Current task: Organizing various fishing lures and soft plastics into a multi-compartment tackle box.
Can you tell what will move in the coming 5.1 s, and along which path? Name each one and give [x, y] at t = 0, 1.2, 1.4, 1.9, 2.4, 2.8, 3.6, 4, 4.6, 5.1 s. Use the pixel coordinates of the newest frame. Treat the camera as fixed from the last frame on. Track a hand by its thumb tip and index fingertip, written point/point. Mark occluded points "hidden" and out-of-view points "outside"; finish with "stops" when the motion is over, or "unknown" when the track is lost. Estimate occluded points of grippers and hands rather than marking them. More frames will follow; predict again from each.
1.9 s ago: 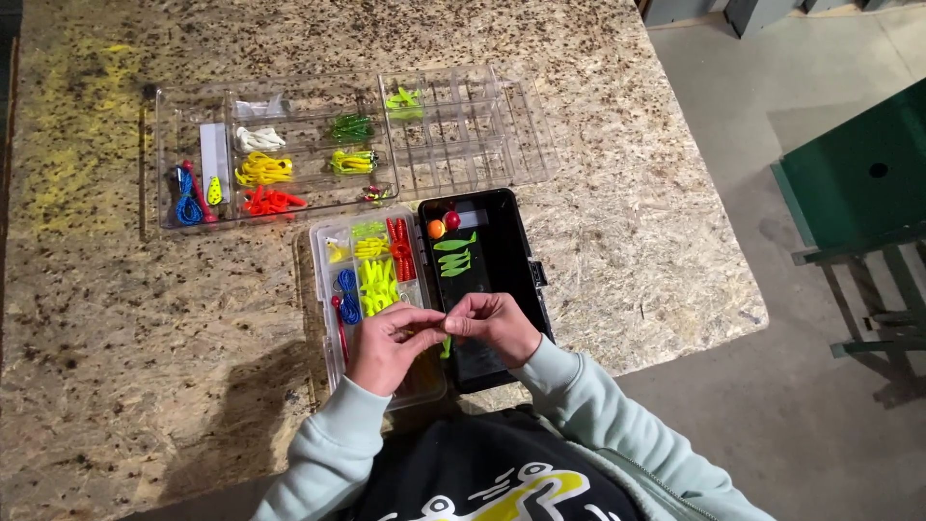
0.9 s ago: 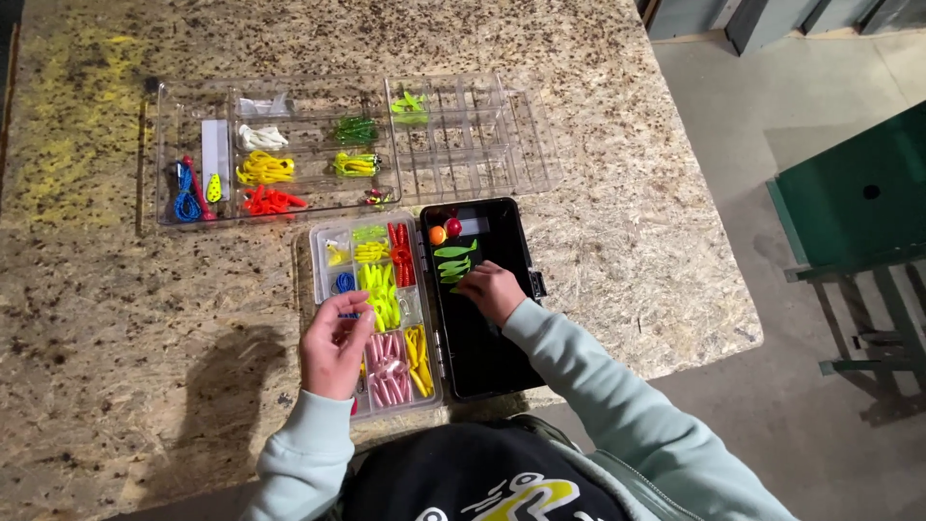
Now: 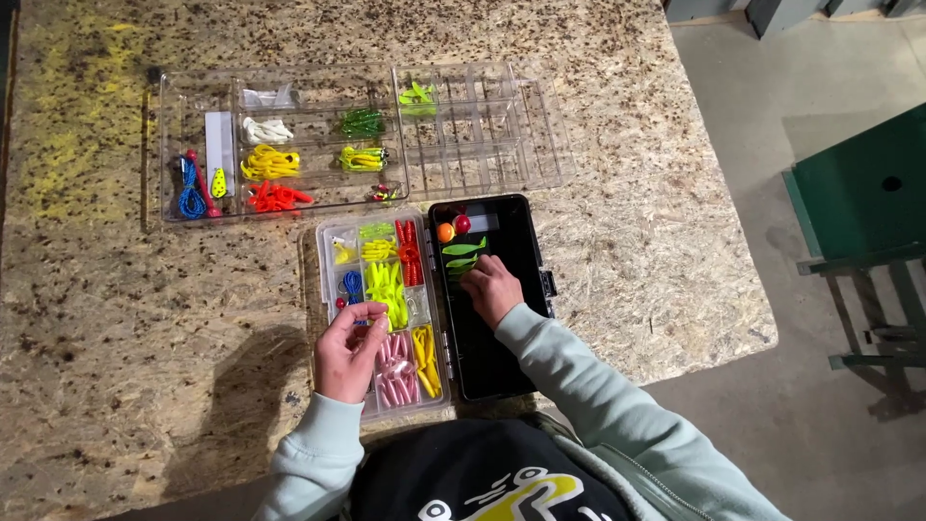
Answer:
green paddle-tail lure: hidden hidden [421, 100] [435, 43] [417, 238] [444, 283] [461, 282] stops
green paddle-tail lure: hidden hidden [415, 99] [418, 52] [395, 252] [398, 286] [360, 332] [371, 333] [362, 340] [361, 342]
left hand: [385, 320]/[384, 306] [346, 351]/[349, 338] [352, 345]/[353, 338] [346, 331]/[350, 323] [423, 266]/[391, 244] [409, 295]/[404, 284] [362, 346]/[360, 335] [370, 347]/[369, 334] [365, 351]/[364, 338] [364, 352]/[365, 340]
right hand: [460, 284]/[467, 283] [412, 110]/[404, 104] [412, 104]/[411, 103] [421, 43]/[429, 49] [401, 246]/[418, 247] [443, 275]/[444, 275] [461, 295]/[468, 282] [470, 292]/[471, 284] [464, 284]/[475, 287] [470, 289]/[477, 295]

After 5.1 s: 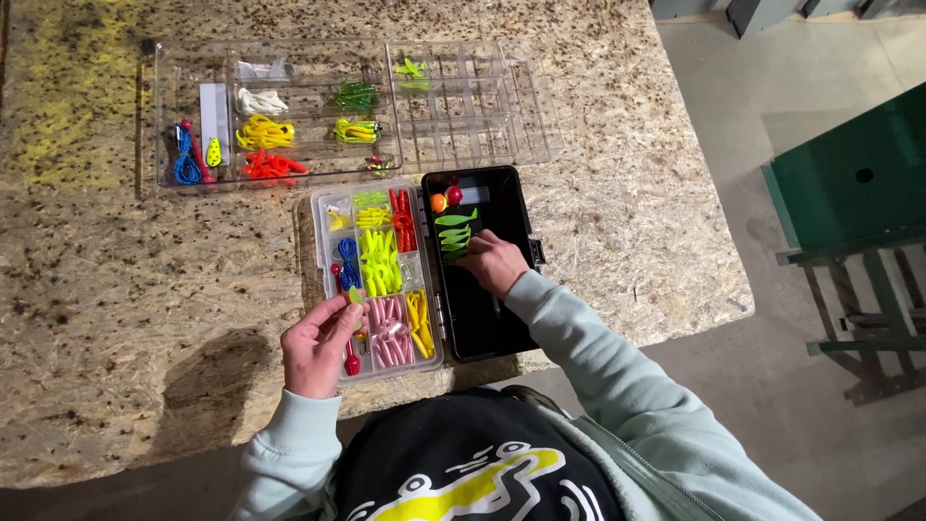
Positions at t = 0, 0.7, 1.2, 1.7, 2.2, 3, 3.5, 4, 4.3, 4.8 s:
green paddle-tail lure: [354, 297] [383, 296] [385, 296] [418, 297] [470, 258] [454, 268] stops
green paddle-tail lure: hidden hidden hidden hidden hidden hidden hidden hidden [414, 79] [411, 59]
green paddle-tail lure: hidden hidden hidden hidden hidden hidden hidden hidden [412, 81] [408, 61]
left hand: [357, 310]/[358, 300] [386, 307]/[387, 297] [390, 308]/[389, 297] [417, 309]/[406, 289] [377, 297]/[380, 283] [350, 303]/[352, 292] [344, 294]/[345, 280] [296, 337]/[294, 329] [302, 364]/[301, 355] [296, 342]/[298, 334]
right hand: [460, 261]/[466, 267] [464, 262]/[466, 253] [459, 263]/[465, 257] [421, 303]/[422, 292] [468, 253]/[474, 245] [454, 276]/[457, 268] [473, 193]/[472, 203] [418, 88]/[432, 71] [416, 87]/[429, 70] [403, 62]/[412, 62]

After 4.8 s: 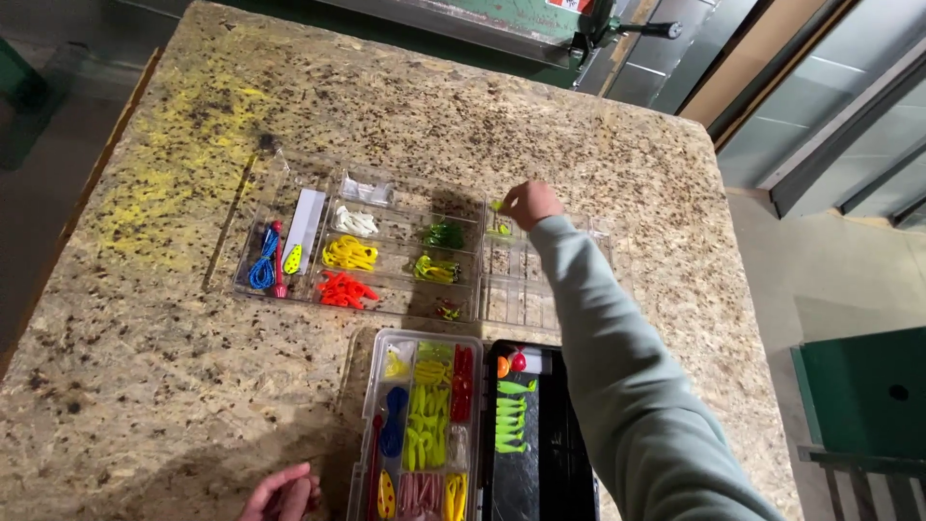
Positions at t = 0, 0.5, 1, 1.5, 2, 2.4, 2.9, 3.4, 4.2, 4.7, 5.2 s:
green paddle-tail lure: [499, 205] [496, 347] [489, 459] [495, 478] [504, 488] [511, 439] [483, 432] [487, 434] [499, 448] [508, 459] [508, 459]
green paddle-tail lure: [496, 207] [497, 365] [498, 504] outside outside outside outside outside outside outside [497, 458]
left hand: [303, 481]/[308, 469] [426, 434]/[427, 395] [486, 444]/[485, 434] [499, 507]/[496, 487] [493, 494]/[491, 479] [471, 482]/[468, 461] [430, 497]/[423, 475] [440, 506]/[435, 485] [479, 492]/[477, 473] [492, 511]/[497, 487] [414, 476]/[417, 450]
right hand: [492, 207]/[499, 208] [497, 364]/[498, 356] [494, 473]/[491, 471] [499, 479]/[499, 492] [505, 501]/[502, 481] [510, 443]/[518, 431] [486, 439]/[494, 434] [490, 441]/[500, 440] [498, 499]/[499, 491] [492, 507]/[496, 489] [493, 451]/[503, 447]

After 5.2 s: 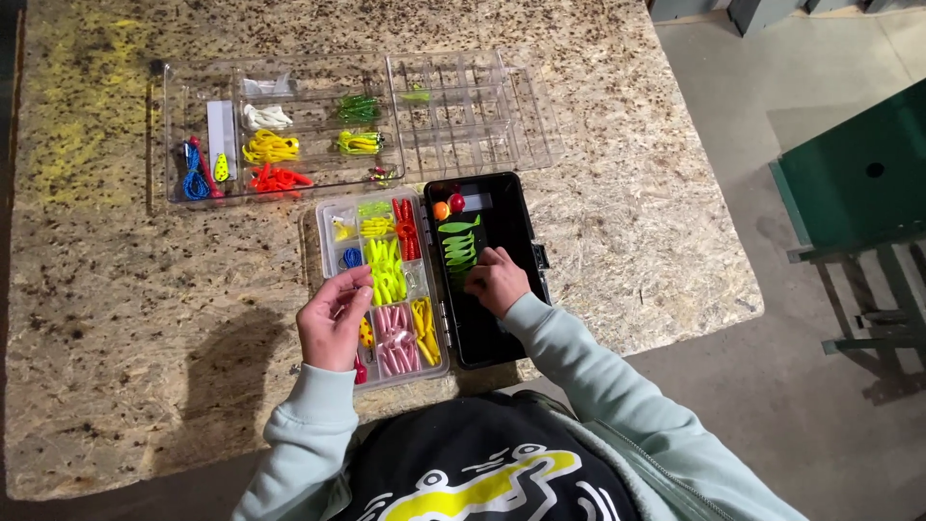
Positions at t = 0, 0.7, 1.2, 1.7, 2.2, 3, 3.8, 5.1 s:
green paddle-tail lure: hidden hidden [422, 94] [419, 93] [416, 92] [403, 108] [456, 249] [470, 290]
green paddle-tail lure: hidden hidden [425, 98] [419, 96] [415, 93] [407, 122] [436, 246] [356, 311]
left hand: [371, 292]/[367, 271] [359, 285]/[356, 267] [321, 317]/[316, 299] [307, 322]/[306, 312] [307, 325]/[308, 316] [338, 271]/[333, 250] [444, 250]/[440, 246] [358, 309]/[351, 307]
right hand: [465, 289]/[472, 283] [502, 189]/[506, 187] [433, 74]/[429, 85] [425, 82]/[426, 82] [426, 84]/[425, 78] [408, 100]/[410, 111] [466, 243]/[467, 244] [465, 299]/[469, 295]

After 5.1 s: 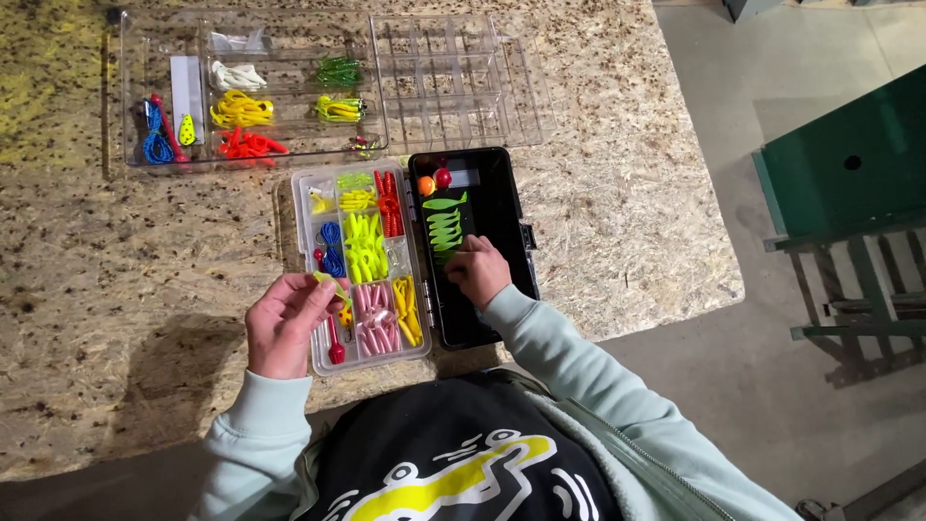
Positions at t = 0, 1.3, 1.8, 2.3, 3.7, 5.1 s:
green paddle-tail lure: [331, 285] [426, 287] [420, 282] [448, 276] [453, 277] hidden
left hand: [333, 283]/[325, 281] [429, 290]/[427, 280] [425, 290]/[416, 288] [406, 294]/[400, 264] [367, 280]/[367, 266] [323, 284]/[310, 292]
right hand: [447, 277]/[451, 273] [435, 272]/[427, 266] [424, 295]/[426, 282] [446, 285]/[451, 272] [461, 275]/[466, 268] [411, 250]/[425, 250]

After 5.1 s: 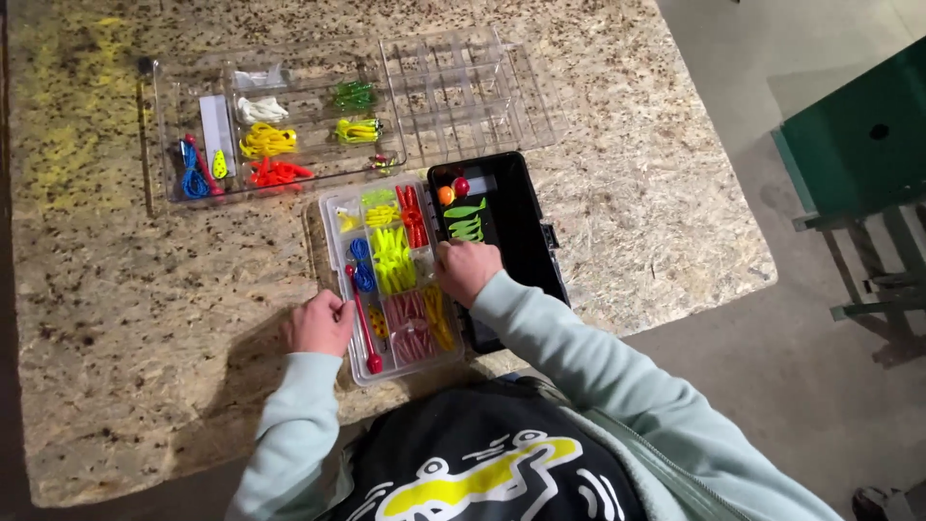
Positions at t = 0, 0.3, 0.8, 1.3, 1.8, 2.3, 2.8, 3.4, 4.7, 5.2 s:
clear compartment tray of lures: [392, 278] [392, 276] [391, 279] [389, 282] [394, 280] [428, 268] [505, 253] stops
left hand: [353, 302]/[341, 311] [359, 318]/[334, 304] [358, 316]/[344, 307] [355, 317]/[348, 317] [354, 315]/[349, 313] [385, 302]/[380, 299] [464, 285]/[457, 283] [413, 285]/[394, 277] [581, 319]/[588, 280] [577, 332]/[579, 271]
right hand: [435, 262]/[448, 262] [435, 271]/[442, 272] [439, 281]/[445, 278] [434, 294]/[440, 289] [444, 288]/[451, 279] [476, 275]/[490, 269] [543, 260]/[552, 257] [547, 253]/[550, 250] [529, 228]/[523, 224] [534, 230]/[534, 230]

